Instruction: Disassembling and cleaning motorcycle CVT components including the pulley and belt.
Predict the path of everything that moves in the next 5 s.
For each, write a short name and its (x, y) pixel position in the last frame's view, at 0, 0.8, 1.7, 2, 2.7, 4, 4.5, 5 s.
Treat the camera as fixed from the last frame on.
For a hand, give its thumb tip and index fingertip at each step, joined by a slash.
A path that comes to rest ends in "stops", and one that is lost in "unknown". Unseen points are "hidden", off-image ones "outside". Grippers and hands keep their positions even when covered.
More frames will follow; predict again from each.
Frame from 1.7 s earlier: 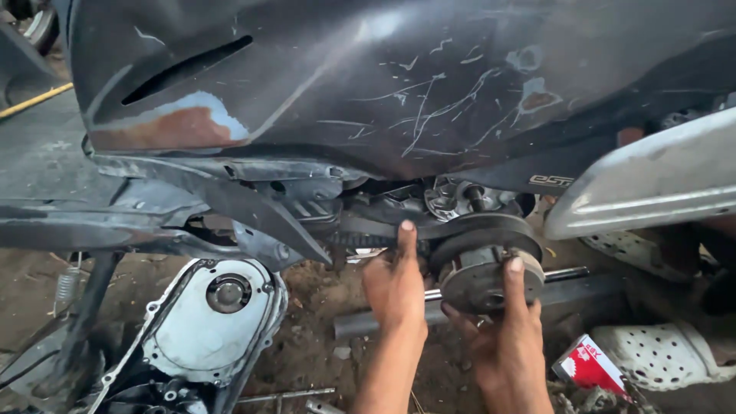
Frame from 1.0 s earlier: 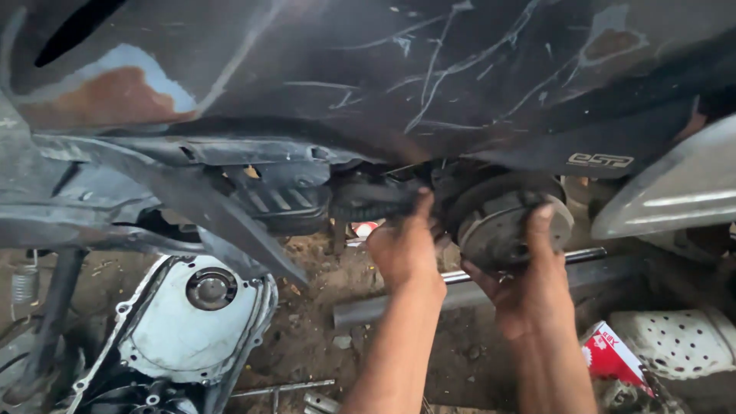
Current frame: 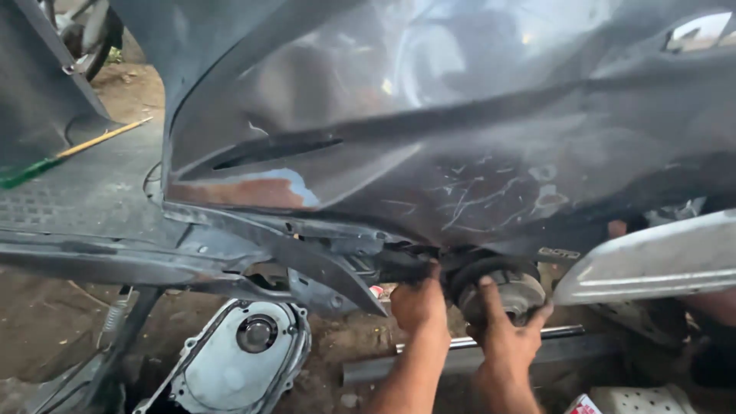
round clutch pulley assembly: (498, 292) (497, 290) (497, 282) (498, 278) (509, 272) (511, 303) stops
black toothed drive belt: (405, 265) (405, 258) (407, 258) (409, 255) (427, 250) hidden hidden (419, 273)
left hand: (436, 266)/(434, 282) (443, 248)/(436, 278) (441, 248)/(435, 266) (443, 243)/(430, 266) (459, 243)/(429, 251) outside outside outside
right hand: (487, 284)/(549, 296) (493, 283)/(534, 293) (487, 270)/(532, 272) (488, 264)/(534, 270) (473, 276)/(553, 277) unknown

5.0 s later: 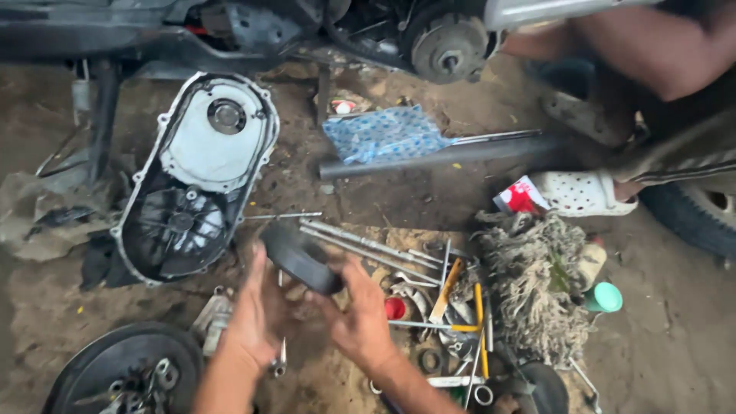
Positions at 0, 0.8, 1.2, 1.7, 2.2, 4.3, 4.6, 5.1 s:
metal clutch bell with holes: (301, 259) (311, 244) (351, 215) (325, 226) (395, 233) (504, 249) (515, 249) (516, 244)
grey stringy cleaning rag: (531, 285) (531, 285) (531, 285) (531, 285) hidden (542, 258) (544, 254) (548, 248)
left hand: (264, 251)/(293, 257) (277, 241)/(296, 223) (379, 231)/(344, 183) (310, 207)/(322, 203) (395, 212)/(403, 220) (526, 236)/(518, 221) (530, 243)/(526, 224) (539, 228)/(532, 218)

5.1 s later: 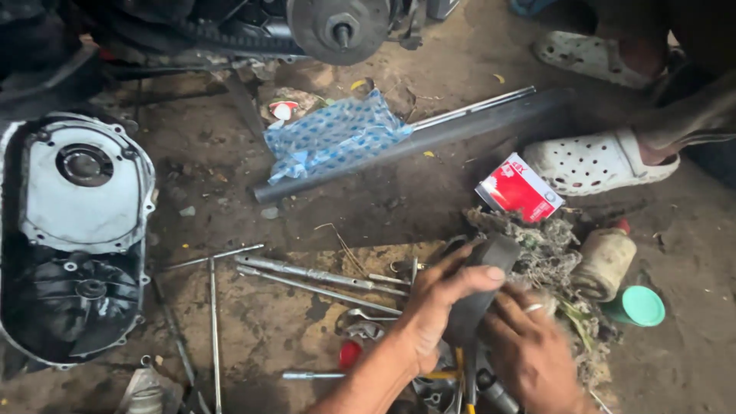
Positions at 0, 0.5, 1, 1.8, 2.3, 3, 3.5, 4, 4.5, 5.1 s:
metal clutch bell with holes: (481, 287) (471, 294) (466, 300) (379, 249) (399, 280) (397, 271) (431, 288) (465, 302) (444, 308) (458, 294)
grey stringy cleaning rag: (541, 276) (537, 289) (539, 289) (519, 305) (516, 303) (511, 301) (517, 283) (533, 330) (507, 308) (512, 324)
left hand: (491, 287)/(497, 252) (479, 286)/(492, 264) (429, 275)/(479, 294) (358, 238)/(378, 228) (371, 256)/(398, 252) (385, 241)/(410, 244) (426, 248)/(450, 262) (478, 277)/(487, 256) (452, 261)/(478, 279) (472, 279)/(478, 248)
right hand: (488, 341)/(478, 318) (473, 365)/(463, 339) (488, 386)/(474, 344) (612, 321)/(644, 276) unknown

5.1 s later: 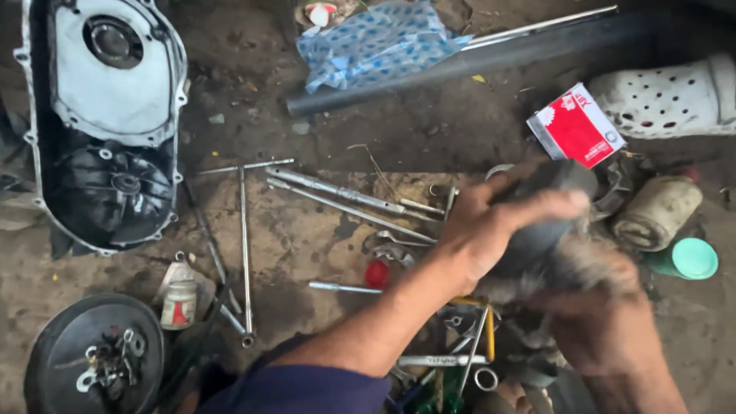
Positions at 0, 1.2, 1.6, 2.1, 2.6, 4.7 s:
metal clutch bell with holes: (541, 219) (531, 245) (510, 244) hidden hidden (451, 217)
grey stringy cleaning rag: (575, 265) (568, 324) (575, 253) (577, 259) (565, 257) (599, 249)
left hand: (570, 199)/(569, 172) (467, 190)/(510, 206) (481, 194)/(508, 200) (491, 208)/(516, 214) (473, 213)/(493, 216) (413, 169)/(423, 203)
right hand: (566, 280)/(561, 247) (626, 250)/(595, 243) (564, 289)/(573, 263) (525, 281)/(527, 253) (521, 280)/(525, 248) outside

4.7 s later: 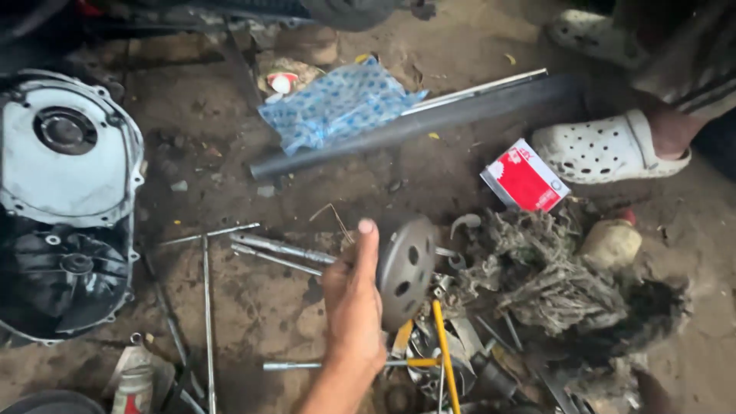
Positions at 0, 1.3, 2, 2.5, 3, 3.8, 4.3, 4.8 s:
metal clutch bell with holes: (405, 271) (517, 334) (579, 313) (524, 254) (194, 326) (88, 308) (162, 311) (202, 307)
grey stringy cleaning rag: (552, 282) (482, 236) (472, 240) (605, 306) (554, 264) stops
left hand: (366, 229)/(379, 259) (519, 299)/(512, 327) (526, 268)/(546, 326) (460, 227)/(479, 224) (183, 271)/(169, 345) (16, 292)/(109, 272) (149, 295)/(179, 288) (200, 279)/(227, 267)
right hand: (690, 323)/(693, 320) (540, 261)/(507, 267) (633, 296)/(586, 271) (541, 319)/(535, 272) (459, 369)/(470, 342) outside/(29, 372) (396, 326)/(372, 328) (329, 310)/(331, 272)

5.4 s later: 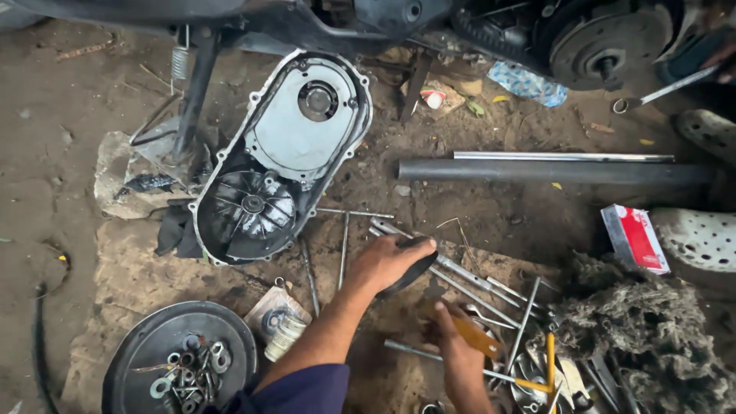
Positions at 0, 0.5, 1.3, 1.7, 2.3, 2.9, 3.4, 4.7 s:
metal clutch bell with holes: (408, 265) (411, 262) (417, 254) (412, 270) (401, 260) (408, 249) (402, 260) (434, 239)
wooden-handled brush: (474, 336) (429, 301) (421, 305) (423, 320) (416, 295) (417, 295) (452, 319) (436, 290)
left hand: (431, 246)/(414, 250) (432, 250)/(416, 252) (437, 257)/(414, 255) (426, 263)/(417, 254) (409, 258)/(398, 264) (421, 259)/(409, 252) (427, 248)/(419, 246) (453, 225)/(434, 218)
right hand: (442, 309)/(439, 305) (416, 289)/(416, 280) (407, 307)/(420, 292) (408, 312)/(415, 295) (402, 300)/(416, 289) (412, 307)/(432, 294) (433, 292)/(421, 288) (435, 280)/(442, 262)

